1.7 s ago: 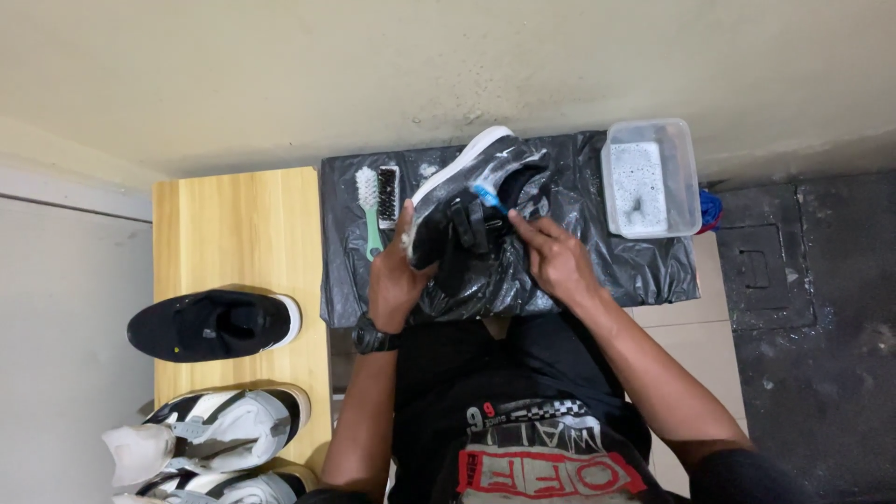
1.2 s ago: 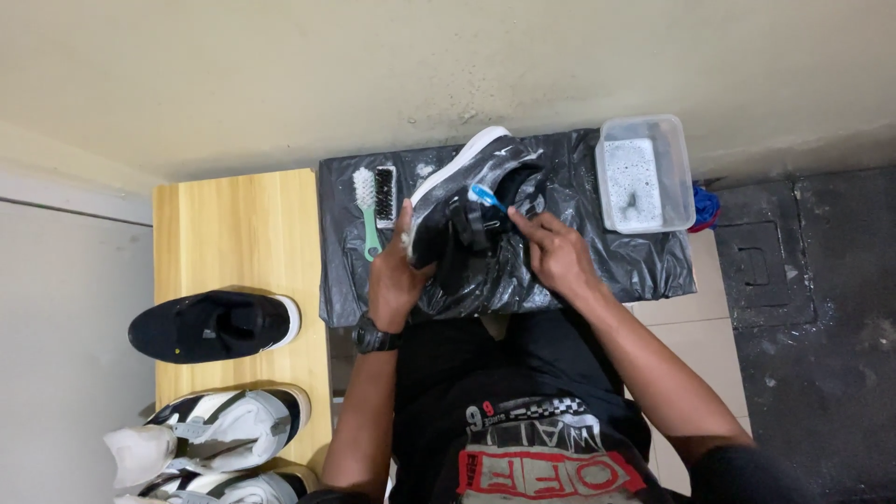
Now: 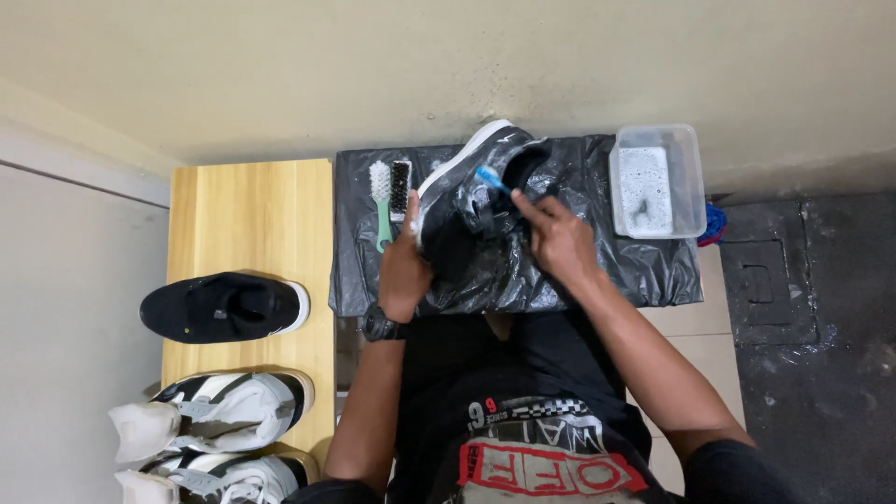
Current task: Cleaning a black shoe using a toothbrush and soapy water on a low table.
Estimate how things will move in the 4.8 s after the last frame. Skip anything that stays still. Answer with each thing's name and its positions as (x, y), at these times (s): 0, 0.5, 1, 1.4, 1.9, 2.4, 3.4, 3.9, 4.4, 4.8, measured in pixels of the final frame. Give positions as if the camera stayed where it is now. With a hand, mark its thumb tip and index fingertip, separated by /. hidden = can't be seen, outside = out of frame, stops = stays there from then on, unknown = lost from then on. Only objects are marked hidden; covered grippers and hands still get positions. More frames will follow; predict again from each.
blue toothbrush: (504, 189) (507, 208) (484, 223) (492, 198) (493, 250) (489, 263) (455, 281) (459, 258) (467, 276) (480, 261)
left hand: (433, 250)/(407, 196) (428, 251)/(412, 195) (443, 245)/(408, 193) (443, 245)/(407, 193) (476, 268)/(426, 211) (464, 260)/(439, 243) (395, 247)/(423, 224) (409, 246)/(423, 227) stops
right hand: (536, 222)/(511, 199) (537, 240)/(512, 222) (521, 249)/(495, 234) (521, 235)/(500, 210) (517, 284)/(501, 261) (509, 285)/(505, 276) (474, 299)/(472, 304) (482, 275)/(478, 276) (490, 295)/(489, 302) (502, 278)/(499, 280)

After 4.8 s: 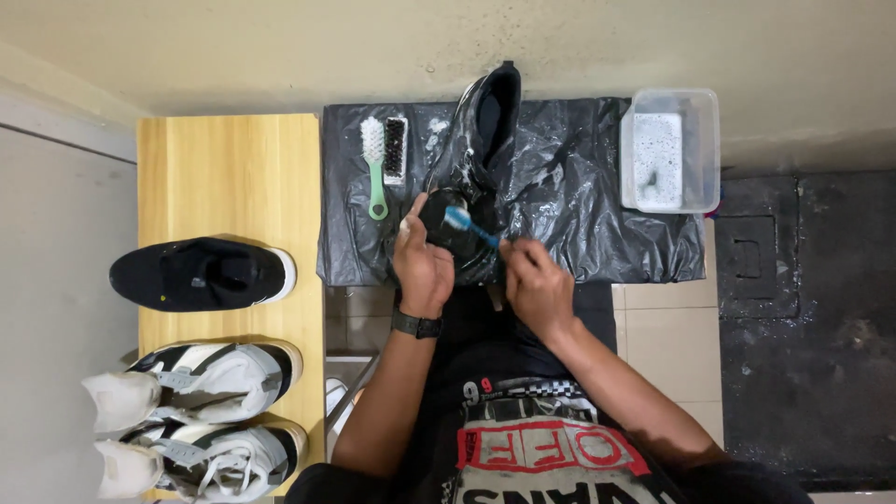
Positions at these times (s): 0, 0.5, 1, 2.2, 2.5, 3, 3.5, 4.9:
blue toothbrush: (482, 234) (489, 252) (488, 239) (493, 234) (496, 228) (493, 245) (675, 152) (487, 221)
left hand: (406, 215)/(418, 192) (407, 220)/(418, 199) (406, 219)/(417, 198) (407, 218)/(416, 198) (408, 214)/(418, 193) (411, 215)/(418, 195) (439, 227)/(432, 210) (417, 232)/(436, 221)
right hand: (505, 253)/(502, 255) (511, 271)/(511, 282) (516, 257)/(510, 261) (521, 254)/(517, 256) (525, 244)/(520, 247) (520, 266)/(516, 268) (699, 188)/(692, 172) (519, 244)/(505, 235)

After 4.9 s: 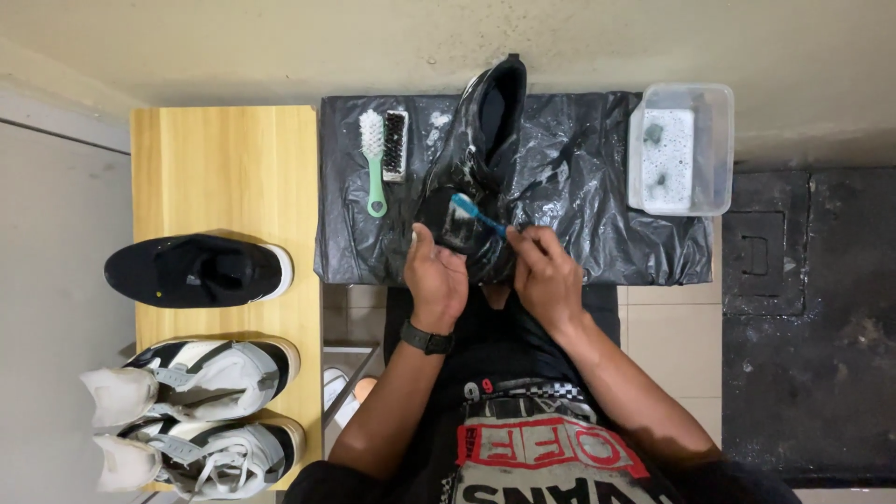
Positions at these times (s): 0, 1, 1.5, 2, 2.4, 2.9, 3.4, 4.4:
blue toothbrush: (489, 221) (463, 215) (464, 251) (496, 222) (478, 204) (492, 244) (472, 207) (471, 217)
left hand: (416, 229)/(436, 217) (421, 229)/(439, 215) (413, 224)/(440, 212) (413, 221)/(436, 221) (417, 223)/(439, 214) (413, 230)/(426, 212) (459, 228)/(436, 199) (459, 245)/(437, 200)
right hand: (521, 246)/(507, 236) (497, 238)/(483, 230) (494, 267)/(478, 258) (531, 245)/(518, 239) (513, 228)/(498, 219) (524, 274)/(512, 264) (500, 235)/(486, 224) (500, 243)/(488, 235)

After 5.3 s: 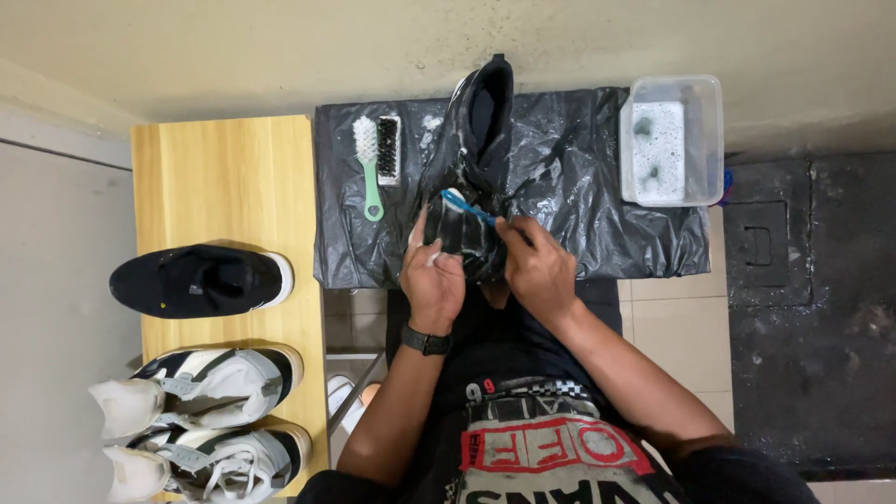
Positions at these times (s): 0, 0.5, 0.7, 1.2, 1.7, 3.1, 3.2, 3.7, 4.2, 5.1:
black sneaker with white sole: (470, 160) (470, 160) (468, 159) (469, 160) (468, 162) (485, 149) (486, 150) (478, 152) (471, 170) (470, 171)
blue toothbrush: (479, 213) (494, 259) (499, 262) (486, 209) (497, 271) (670, 151) (679, 149) (683, 212) (523, 228) (503, 199)
left hand: (440, 245)/(427, 211) (443, 238)/(420, 210) (442, 236)/(419, 210) (443, 243)/(421, 219) (446, 241)/(419, 217) (491, 181)/(500, 135) (470, 159)/(499, 128) (494, 174)/(499, 157) (467, 132)/(468, 151) (476, 119)/(480, 130)
right hand: (513, 236)/(497, 228) (519, 279)/(511, 279) (524, 282)/(522, 286) (525, 230)/(508, 222) (523, 291)/(515, 284) (696, 189)/(684, 166) (710, 191)/(695, 160) (692, 263)/(694, 223) (547, 252)/(534, 232) (526, 227)/(512, 196)

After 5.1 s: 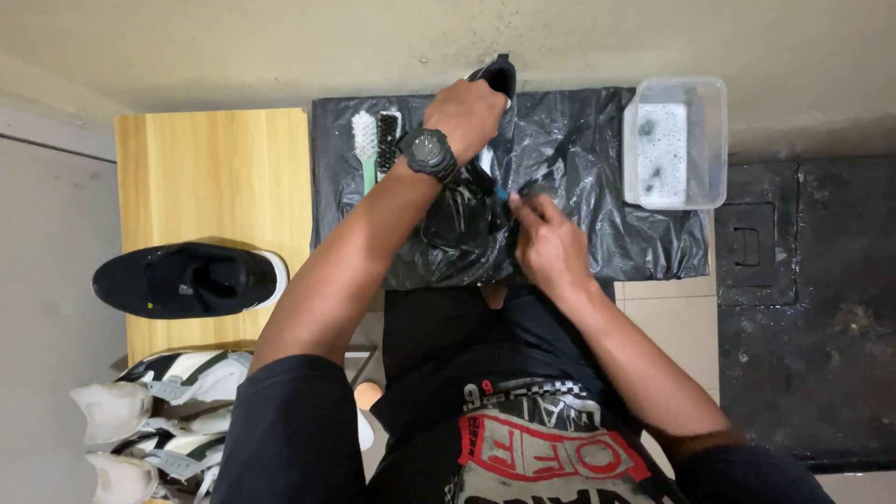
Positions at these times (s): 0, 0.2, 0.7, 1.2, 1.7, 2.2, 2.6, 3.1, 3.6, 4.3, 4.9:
blue toothbrush: (504, 197) (503, 218) (511, 198) (515, 182) (518, 172) (522, 150) (514, 229) (516, 192) (523, 152) (514, 217) (513, 212)
left hand: (476, 114)/(480, 126) (480, 110)/(478, 132) (481, 106)/(484, 123) (489, 107)/(504, 64) (508, 78)/(524, 66) (506, 79)/(508, 96) (503, 76)/(512, 89) (497, 78)/(499, 98) (499, 80)/(502, 99) (515, 94)/(512, 101) (514, 93)/(509, 104)
right hand: (527, 226)/(513, 194) (533, 247)/(516, 227) (543, 215)/(524, 200) (559, 208)/(535, 186) (552, 197)/(535, 173) (555, 182)/(535, 152) (541, 257)/(525, 238) (554, 222)/(533, 196) (558, 184)/(539, 161) (548, 244)/(527, 221) (548, 241)/(526, 215)

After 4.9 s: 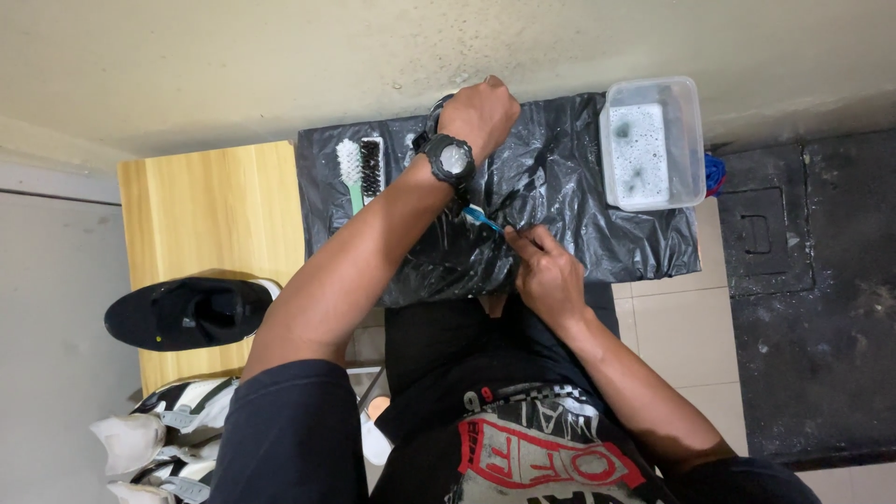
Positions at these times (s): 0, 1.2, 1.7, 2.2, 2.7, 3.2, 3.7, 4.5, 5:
blue toothbrush: (494, 225) (489, 228) (495, 236) (494, 229) (488, 222) (487, 178) (481, 177) (489, 228) (485, 181)
right hand: (530, 251)/(507, 228) (519, 257)/(500, 231) (516, 254)/(503, 253) (503, 234)/(507, 246) (500, 234)/(505, 240) (489, 179)/(497, 196) (487, 184)/(493, 199) (504, 240)/(510, 252) (490, 183)/(499, 197)

